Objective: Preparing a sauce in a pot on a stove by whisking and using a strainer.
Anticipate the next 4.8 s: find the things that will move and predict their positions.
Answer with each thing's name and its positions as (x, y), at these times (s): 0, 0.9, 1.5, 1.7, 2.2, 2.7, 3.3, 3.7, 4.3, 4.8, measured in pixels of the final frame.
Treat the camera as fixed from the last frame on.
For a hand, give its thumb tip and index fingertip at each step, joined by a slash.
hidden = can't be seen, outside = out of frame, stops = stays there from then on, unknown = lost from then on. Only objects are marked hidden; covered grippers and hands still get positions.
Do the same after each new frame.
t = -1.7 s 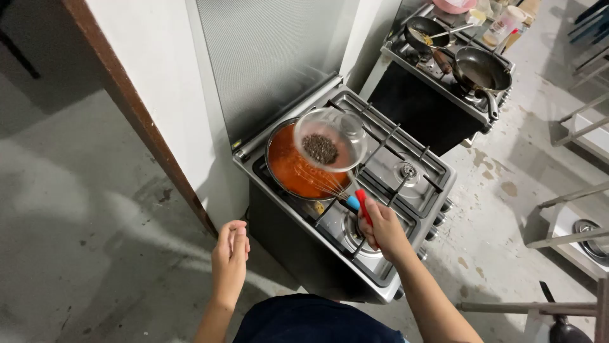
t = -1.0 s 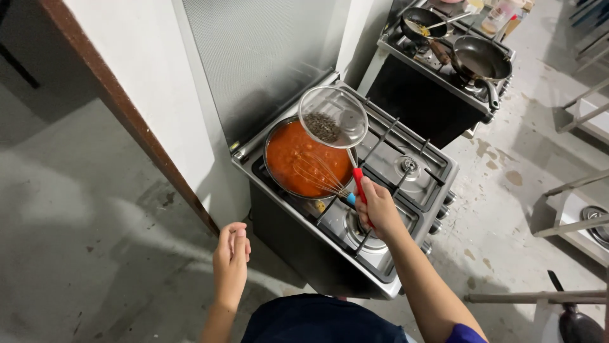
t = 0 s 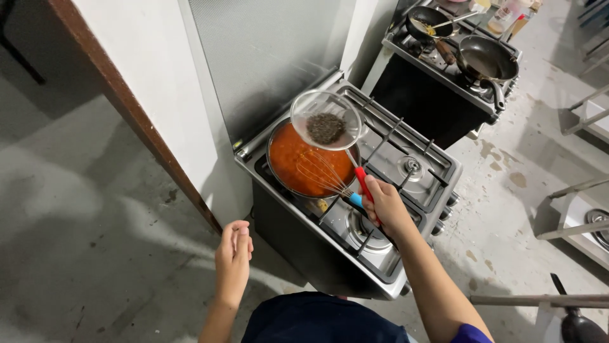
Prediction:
red-handled mesh strainer: (326, 121) (327, 126) (336, 120) (332, 122) (335, 119) (339, 125) (338, 119) (329, 124) (326, 123) (322, 123)
left hand: (244, 228)/(249, 226) (246, 226)/(251, 225) (243, 231)/(244, 231) (241, 231)/(241, 231) (240, 229)/(240, 229) (237, 228)/(237, 230) (234, 228)/(233, 229) (234, 228)/(236, 228) (238, 232)/(242, 230) (239, 231)/(244, 229)
right hand: (369, 175)/(360, 193) (372, 180)/(364, 200) (373, 174)/(366, 190) (370, 173)/(362, 190) (372, 169)/(364, 184) (374, 170)/(368, 185) (369, 167)/(363, 182) (363, 174)/(362, 188) (359, 175)/(356, 190) (353, 177)/(352, 194)

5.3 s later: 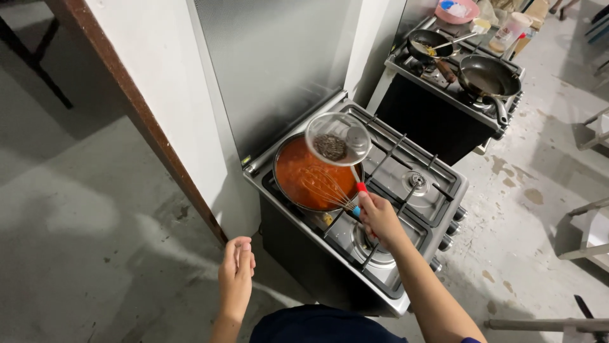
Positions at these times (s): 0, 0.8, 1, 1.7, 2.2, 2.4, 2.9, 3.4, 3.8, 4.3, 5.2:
red-handled mesh strainer: (338, 140) (324, 148) (330, 153) (329, 159) (338, 145) (336, 141) (338, 135) (341, 133) (330, 145) (310, 140) (300, 143)
left hand: (247, 245)/(252, 242) (258, 240)/(262, 239) (266, 242)/(270, 241) (302, 243)/(303, 244) (300, 248)/(300, 248) (301, 251)/(300, 250) (292, 254)/(292, 252) (316, 236)/(321, 239) (330, 231)/(332, 219) (306, 224)/(301, 228) (292, 229)/(291, 233)
right hand: (364, 192)/(361, 208) (357, 200)/(358, 217) (366, 201)/(365, 217) (374, 207)/(374, 222) (373, 194)/(371, 207) (371, 189)/(370, 204) (368, 184)/(367, 200) (363, 190)/(358, 203) (337, 223)/(325, 225) (372, 211)/(374, 198) (370, 206)/(370, 198)

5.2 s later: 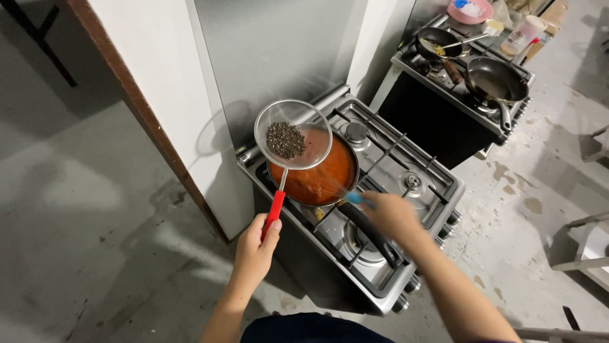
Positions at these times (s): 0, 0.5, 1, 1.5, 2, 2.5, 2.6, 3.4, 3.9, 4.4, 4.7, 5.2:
red-handled mesh strainer: (293, 135) (292, 136) (295, 136) (298, 133) (301, 134) (300, 137) (303, 135) (316, 131) (307, 125) (305, 122) (301, 117) (302, 114)
blue-handled wire whisk: (341, 192) (352, 178) (336, 179) (336, 187) (356, 176) (342, 177) (326, 181) (344, 185) (357, 161) (327, 178) (329, 161) (334, 173)
left hand: (278, 222)/(278, 226) (277, 223)/(276, 225) (280, 223)/(279, 226) (278, 224)/(279, 228) (277, 227)/(279, 230) (272, 224)/(275, 230) (271, 223)/(274, 229) (288, 220)/(291, 223) (291, 216)/(293, 220) (284, 210)/(286, 216) (277, 201)/(280, 206) (272, 194)/(271, 205)
right hand: (360, 205)/(362, 197) (371, 191)/(372, 187) (353, 190)/(354, 188) (357, 202)/(355, 194) (379, 189)/(380, 182) (358, 190)/(359, 183) (343, 197)/(344, 189) (364, 195)/(362, 186) (374, 171)/(374, 168) (349, 182)/(345, 175) (351, 172)/(350, 164) (354, 179)/(355, 173)

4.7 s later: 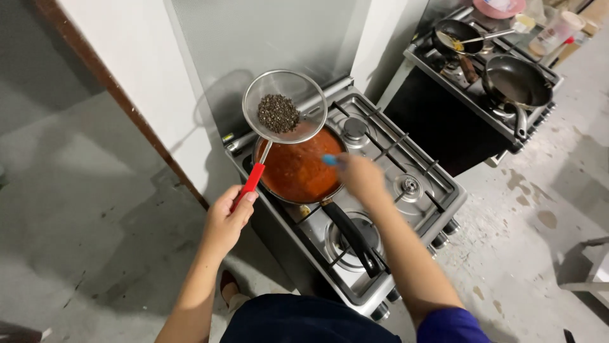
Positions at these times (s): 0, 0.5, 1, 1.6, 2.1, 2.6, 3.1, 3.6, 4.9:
red-handled mesh strainer: (285, 108) (287, 104) (288, 112) (308, 127) (308, 130) (319, 128) (325, 134) (309, 134) (325, 126)
blue-handled wire whisk: (318, 156) (306, 156) (350, 168) (333, 182) (334, 182) (344, 168) stops
left hand: (252, 194)/(255, 200) (247, 186)/(246, 198) (243, 191)/(248, 197) (262, 205)/(262, 208) (262, 208)/(264, 212) (290, 216)/(289, 213) (269, 210)/(275, 217) (309, 151)/(318, 131) (319, 125)/(314, 126)
right hand: (339, 171)/(340, 162) (338, 178)/(341, 172) (377, 194)/(377, 186) (352, 225)/(355, 208) (348, 230)/(356, 207) (300, 200)/(288, 198) (329, 191)/(319, 206) (324, 196)/(314, 214) (338, 186)/(327, 205)

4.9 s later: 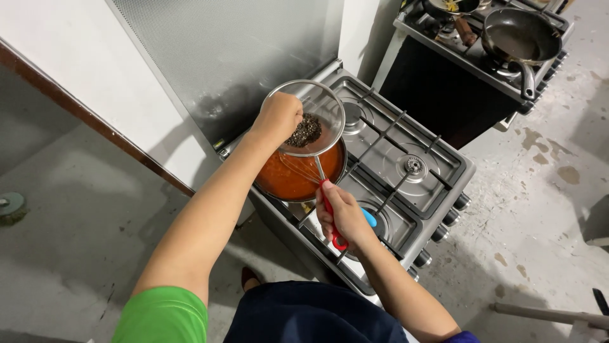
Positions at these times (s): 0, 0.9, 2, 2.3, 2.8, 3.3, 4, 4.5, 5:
left hand: (302, 116)/(297, 118) (305, 129)/(301, 128) (309, 110)/(304, 107) (298, 110)/(303, 111) (309, 115)/(292, 120) (296, 120)/(295, 123) (302, 115)/(299, 110) (304, 126)/(304, 122) (298, 130)/(301, 128)

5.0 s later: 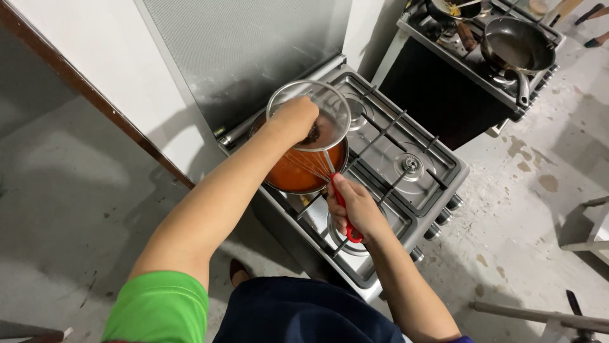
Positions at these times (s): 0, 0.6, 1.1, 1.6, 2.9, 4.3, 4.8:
left hand: (301, 122)/(304, 119) (314, 104)/(307, 109) (307, 106)/(303, 110) (308, 103)/(309, 107) (304, 106)/(309, 104) (319, 104)/(307, 107) (310, 105)/(308, 100)

